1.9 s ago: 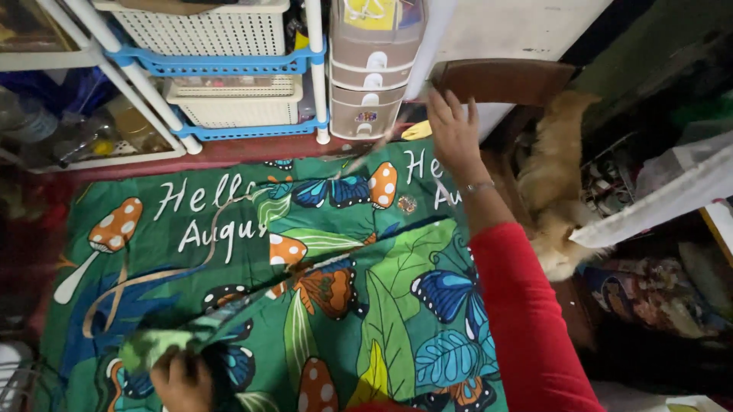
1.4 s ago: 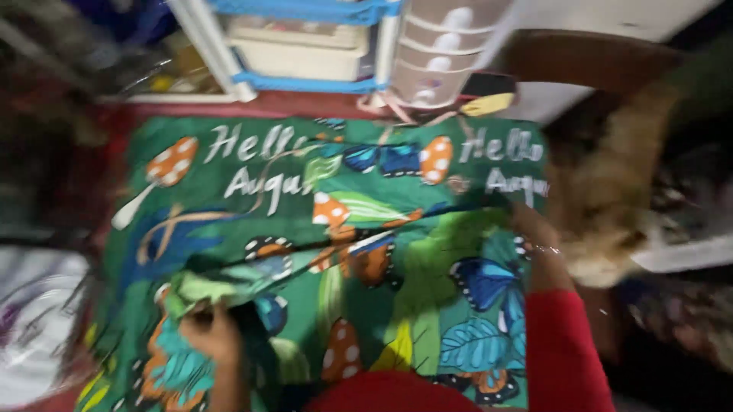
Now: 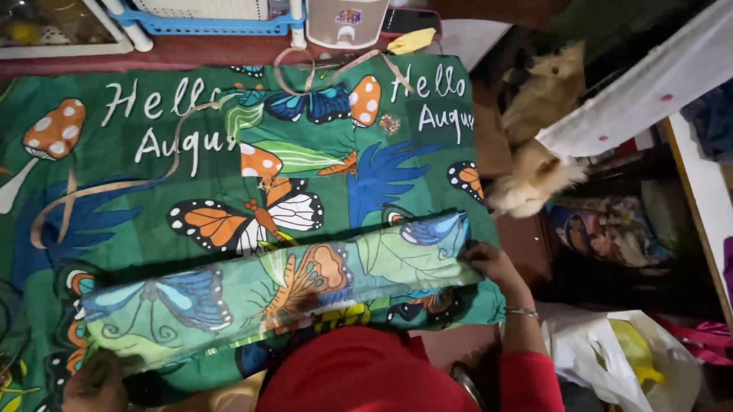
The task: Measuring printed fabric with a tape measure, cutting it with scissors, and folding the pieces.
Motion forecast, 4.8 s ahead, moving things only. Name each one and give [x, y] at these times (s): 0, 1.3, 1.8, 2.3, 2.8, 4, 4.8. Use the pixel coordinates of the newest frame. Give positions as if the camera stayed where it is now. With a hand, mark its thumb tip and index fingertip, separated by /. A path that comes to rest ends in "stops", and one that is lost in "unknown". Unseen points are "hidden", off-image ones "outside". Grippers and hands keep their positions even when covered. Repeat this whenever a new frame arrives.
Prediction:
long folded printed fabric strip: [286, 292] [297, 290] [300, 285] [293, 288] [294, 279] [291, 288] [295, 276]
left hand: [108, 349]/[114, 356] [99, 307]/[92, 281] [108, 312]/[79, 295] [90, 322]/[55, 280] [114, 338]/[111, 309] [283, 280]/[267, 248] [266, 126]/[245, 131]
right hand: [470, 264]/[464, 257] [472, 248]/[462, 224] [472, 225]/[479, 212] [473, 228]/[465, 213] [470, 242]/[464, 227] [323, 271]/[319, 239] [343, 132]/[353, 110]

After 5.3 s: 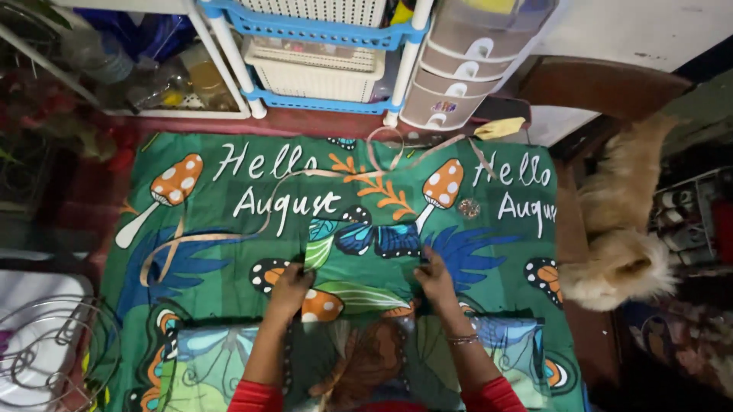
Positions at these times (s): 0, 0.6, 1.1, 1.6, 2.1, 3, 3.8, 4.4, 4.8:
long folded printed fabric strip: [357, 360] [357, 360] [357, 360] [359, 356] [361, 386] stops
small green printed fabric piece: [361, 269] [364, 258] [364, 256] [365, 258] [365, 258] [364, 270] [366, 292] [365, 279] [366, 278]
left hand: [314, 271]/[308, 265] [312, 249]/[317, 231] [314, 254]/[310, 237] [307, 324]/[309, 306] [302, 345]/[300, 347] [311, 302]/[307, 301] [319, 338]/[305, 333] [322, 264]/[308, 253] [316, 258]/[312, 242]
right hand: [415, 270]/[426, 248] [417, 255]/[410, 239] [411, 256]/[411, 235] [430, 318]/[423, 301] [424, 355]/[430, 346] [410, 305]/[414, 306] [416, 328]/[421, 330] [395, 296]/[406, 263] [393, 296]/[401, 260]

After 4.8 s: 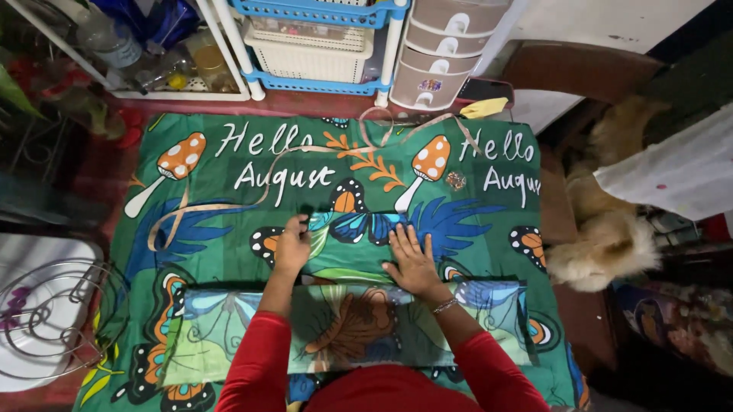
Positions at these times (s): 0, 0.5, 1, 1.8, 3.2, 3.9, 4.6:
left hand: [309, 231]/[305, 216] [313, 224]/[313, 210] [310, 222]/[297, 216] [314, 231]/[318, 228] [369, 263]/[365, 260] [359, 271]/[355, 272] [361, 273]/[361, 280]
right hand: [381, 264]/[389, 230] [382, 260]/[388, 227] [400, 234]/[411, 218] [402, 224]/[403, 223] [374, 271]/[369, 262] [376, 256]/[381, 223] [364, 211]/[357, 211]

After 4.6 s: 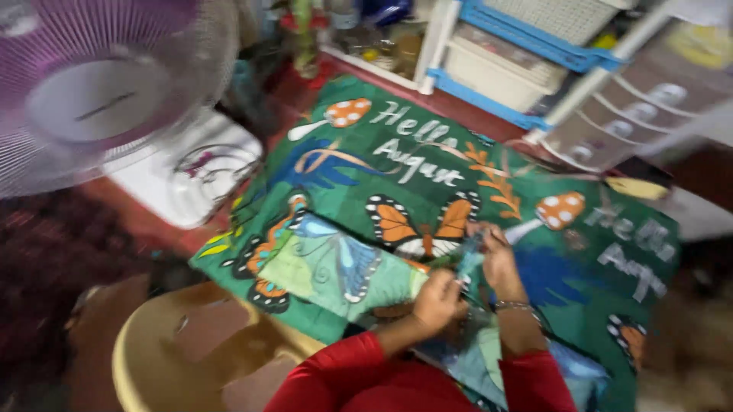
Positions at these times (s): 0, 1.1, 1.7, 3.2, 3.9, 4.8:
long folded printed fabric strip: [407, 298] [439, 330] [431, 318] [450, 336] stops
small green printed fabric piece: [467, 265] [463, 270] [455, 251] [424, 263] [461, 247] [465, 252]
large red-handled scissors: hidden hidden hidden hidden [571, 178] [609, 198]
left hand: [460, 280]/[456, 286] [457, 266]/[454, 275] [456, 251]/[448, 252] [413, 243]/[430, 246] [441, 244]/[436, 249] [432, 244]/[427, 241]
right hand: [485, 227]/[477, 225] [332, 329]/[324, 295] [278, 292]/[267, 262] [587, 203]/[591, 195] [561, 186]/[562, 175] [636, 177]/[616, 203]

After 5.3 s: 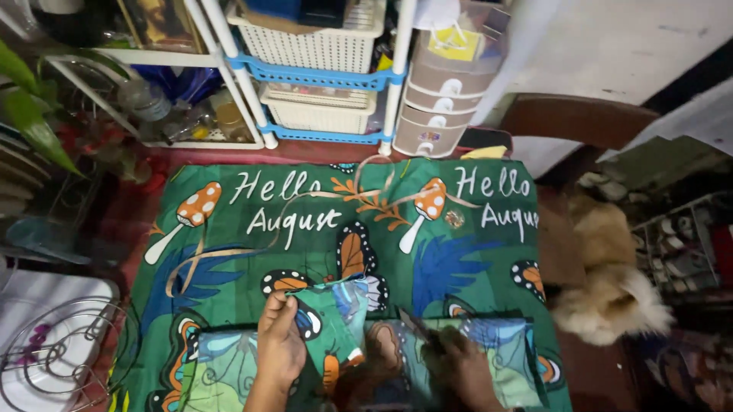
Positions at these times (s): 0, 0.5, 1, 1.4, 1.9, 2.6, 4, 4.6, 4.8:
small green printed fabric piece: [334, 324] [335, 353] [338, 347] [337, 353] [342, 359] [367, 370] [340, 361] stops
large red-handled scissors: [429, 340] [440, 353] [449, 359] [452, 361] [445, 359] [447, 318] [446, 368] [440, 365] [439, 365]
left hand: [292, 300]/[287, 296] [295, 313]/[295, 312] [295, 314]/[296, 314] [299, 317]/[302, 322] [309, 323]/[312, 326] [332, 331]/[331, 343] [292, 353]/[291, 336] [297, 356]/[298, 339] [297, 356]/[299, 339]
right hand: [427, 350]/[434, 336] [452, 375]/[458, 370] [449, 375]/[459, 365] [464, 392]/[470, 392] [450, 394]/[480, 396] [410, 370]/[418, 349] [455, 404]/[484, 408] [447, 406]/[481, 404] [445, 409]/[480, 403]

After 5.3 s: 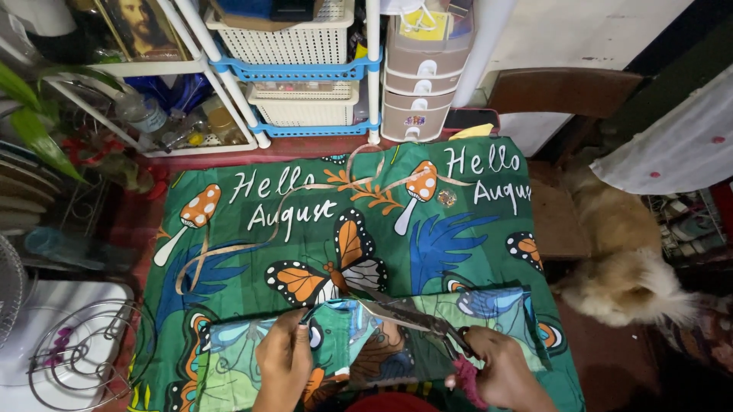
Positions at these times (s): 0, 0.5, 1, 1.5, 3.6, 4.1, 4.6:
small green printed fabric piece: [340, 334] [339, 330] [316, 306] hidden hidden hidden [246, 308]
beige tape measure: [284, 199] [284, 199] [284, 199] [284, 199] [284, 199] [282, 186] [208, 220]
large red-handled scissors: [438, 330] [452, 300] [486, 191] [473, 179] [474, 190] stops
left hand: [302, 329]/[302, 314] [295, 319]/[295, 309] [284, 312]/[280, 307] unknown
right hand: [443, 370]/[468, 361] [455, 335]/[483, 338] [487, 217]/[498, 211] [476, 199]/[486, 190] [384, 244]/[388, 227] [325, 196]/[328, 196] [251, 300]/[240, 294]

